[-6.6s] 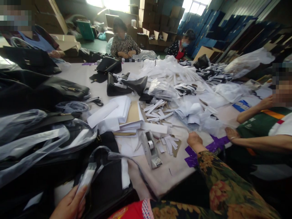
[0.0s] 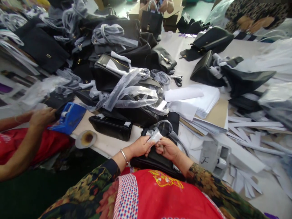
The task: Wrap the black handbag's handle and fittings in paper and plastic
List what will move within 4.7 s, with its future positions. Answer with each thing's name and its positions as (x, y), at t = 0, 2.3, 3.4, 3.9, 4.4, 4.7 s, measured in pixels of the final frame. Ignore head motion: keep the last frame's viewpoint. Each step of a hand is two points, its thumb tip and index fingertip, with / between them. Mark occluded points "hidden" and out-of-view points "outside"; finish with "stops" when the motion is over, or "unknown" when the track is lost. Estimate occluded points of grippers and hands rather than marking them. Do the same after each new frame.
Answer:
white paper strip: (155, 137) (154, 135) (151, 137) (150, 136) (150, 137) (148, 141)
left hand: (156, 141)/(152, 145) (158, 136)/(152, 140) (151, 137)/(149, 142) (149, 136)/(150, 141) (151, 137)/(148, 142) (153, 137)/(151, 144)
right hand: (157, 143)/(156, 142) (160, 142)/(160, 143) (164, 144)/(156, 140) (164, 140)/(155, 137) (155, 143)/(153, 143) (152, 141)/(153, 142)

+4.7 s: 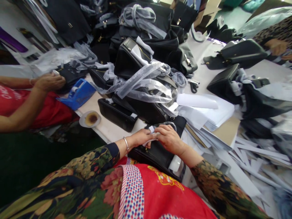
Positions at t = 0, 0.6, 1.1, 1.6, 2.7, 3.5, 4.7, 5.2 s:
plastic-wrapped black handbag strap: (160, 127) (158, 129) (158, 128) (158, 128) (158, 129) (162, 130) (166, 130) (161, 130)
white paper strip: (152, 137) (155, 139) (153, 138) (157, 141) (154, 140) (151, 140) (158, 136) (155, 137)
left hand: (159, 134)/(154, 141) (161, 141)/(158, 144) (159, 141)/(157, 143) (159, 143)/(156, 144) (158, 142)/(156, 145) (159, 137)/(155, 141) (159, 136)/(154, 134) (159, 139)/(155, 135)
right hand: (157, 138)/(157, 139) (156, 140)/(157, 141) (155, 136)/(156, 140) (158, 136)/(154, 135) (155, 145)/(156, 141) (157, 141)/(156, 140) (219, 202)/(217, 203) (206, 203)/(204, 204)

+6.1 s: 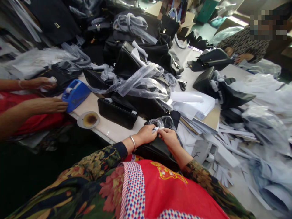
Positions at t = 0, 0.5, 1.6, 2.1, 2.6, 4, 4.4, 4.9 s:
plastic-wrapped black handbag strap: (159, 123) (160, 124) (161, 121) (166, 120) (164, 121) (168, 124) (174, 125) (178, 127)
white paper strip: (156, 129) (158, 130) (156, 127) (159, 122) (156, 123) (160, 129) hidden hidden
right hand: (158, 129)/(158, 134) (158, 129)/(160, 135) (158, 128)/(160, 130) (157, 128)/(157, 130) (166, 136)/(162, 131) (187, 144)/(183, 140) (187, 149)/(186, 145) (187, 147)/(186, 141)

